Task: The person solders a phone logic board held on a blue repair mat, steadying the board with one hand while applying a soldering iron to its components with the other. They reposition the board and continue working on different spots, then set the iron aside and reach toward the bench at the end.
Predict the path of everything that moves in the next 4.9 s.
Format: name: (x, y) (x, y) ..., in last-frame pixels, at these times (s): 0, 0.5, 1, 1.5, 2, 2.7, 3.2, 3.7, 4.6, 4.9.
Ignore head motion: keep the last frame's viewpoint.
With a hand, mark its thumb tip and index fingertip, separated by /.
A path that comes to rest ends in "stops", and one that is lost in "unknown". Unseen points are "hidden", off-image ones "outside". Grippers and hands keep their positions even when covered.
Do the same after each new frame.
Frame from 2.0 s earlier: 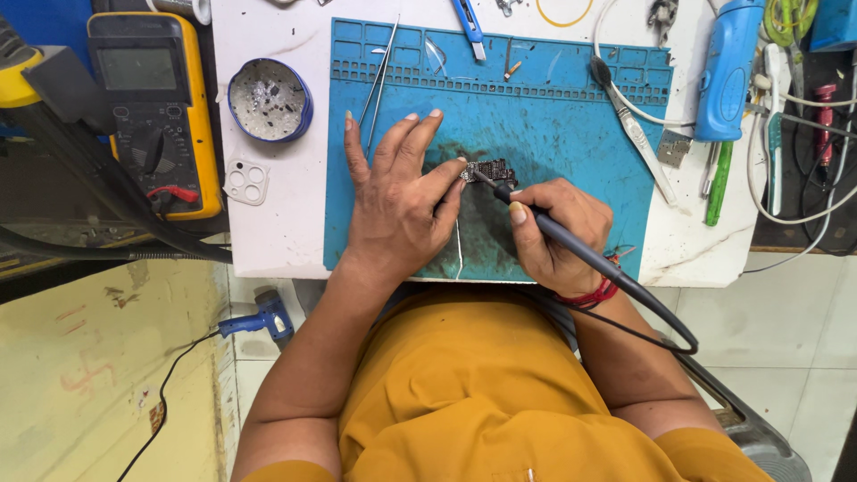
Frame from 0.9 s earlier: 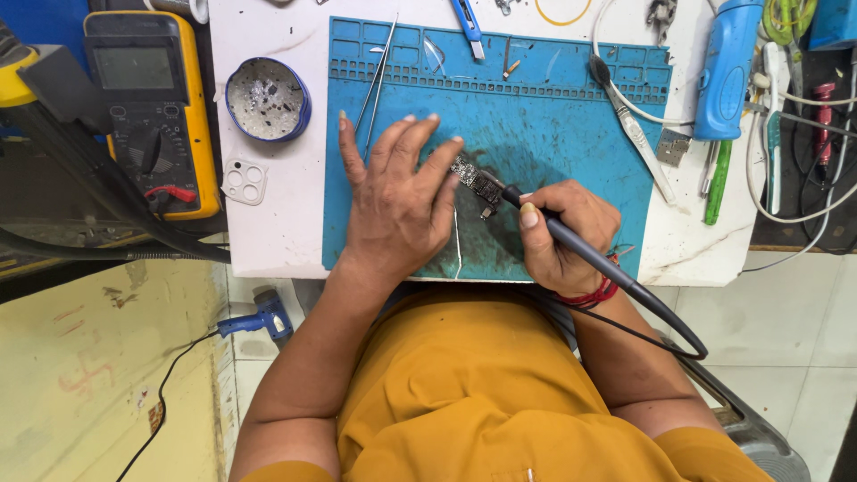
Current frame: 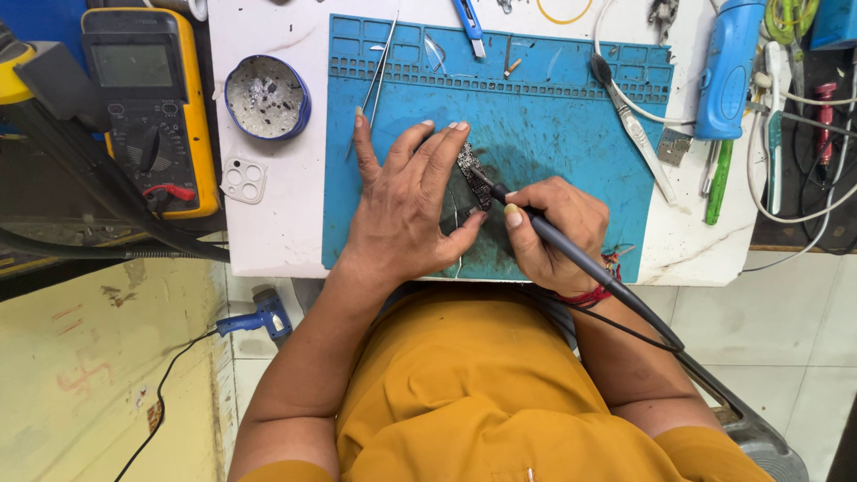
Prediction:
right hand: (511, 204)/(518, 199) (512, 206)/(520, 202) (513, 204)/(518, 202) (511, 205)/(519, 203) (513, 200)/(519, 198) (511, 202)/(518, 199) (512, 202)/(518, 197) (518, 196)/(543, 186) (502, 204)/(521, 194) (503, 205)/(522, 195)

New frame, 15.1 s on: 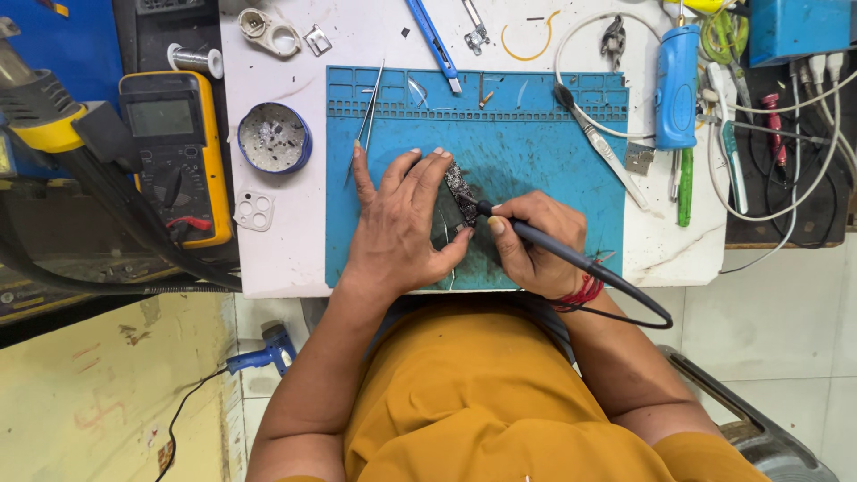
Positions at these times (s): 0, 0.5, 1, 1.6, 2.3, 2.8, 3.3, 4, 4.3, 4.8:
left hand: (466, 234)/(443, 156) (467, 235)/(443, 156) (467, 234)/(443, 155) (467, 235)/(443, 156) (466, 236)/(442, 157) (469, 235)/(443, 156) (460, 218)/(439, 167) (451, 204)/(446, 185) stops

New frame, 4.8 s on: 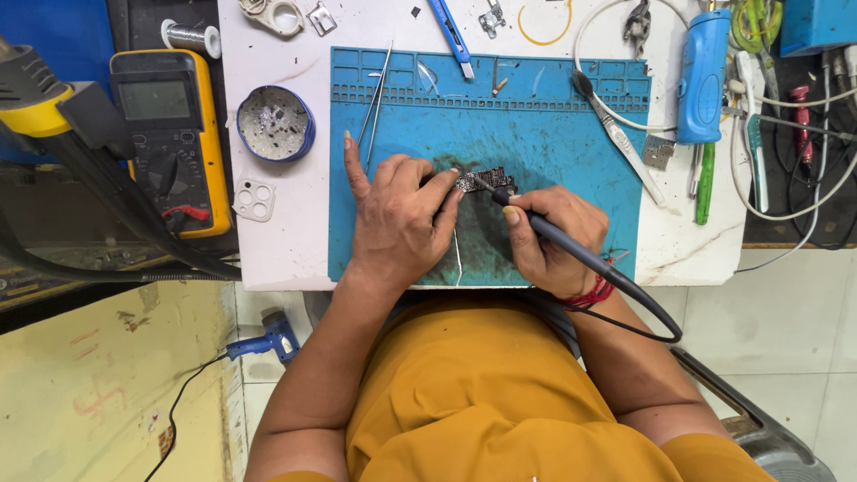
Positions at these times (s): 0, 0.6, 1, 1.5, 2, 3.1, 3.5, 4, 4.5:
left hand: (459, 196)/(457, 176) (458, 198)/(456, 178) (460, 197)/(456, 178) (460, 198)/(458, 178) (458, 195)/(456, 177) (487, 234)/(461, 163) stops

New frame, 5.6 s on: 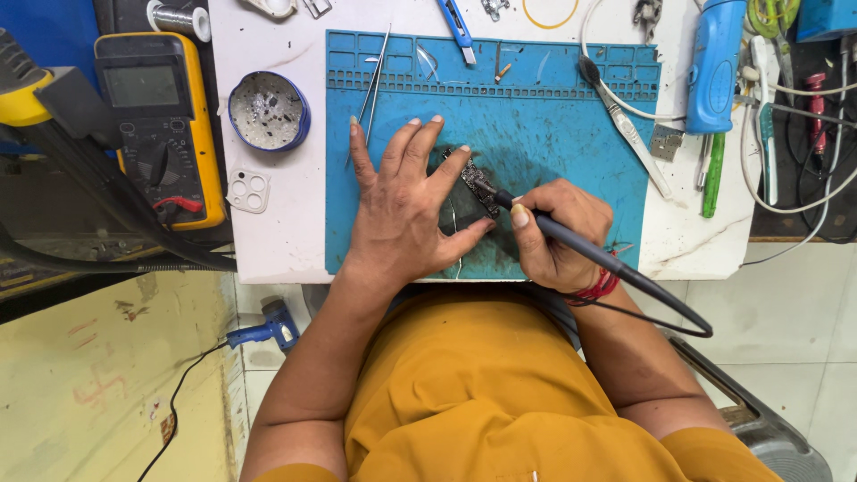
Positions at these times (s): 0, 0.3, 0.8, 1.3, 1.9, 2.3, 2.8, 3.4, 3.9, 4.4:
grey-handled soldering iron: (558, 232) (558, 232) (559, 232) (567, 236) (558, 235) (560, 237) (548, 249) (550, 244) (550, 238) (553, 236)

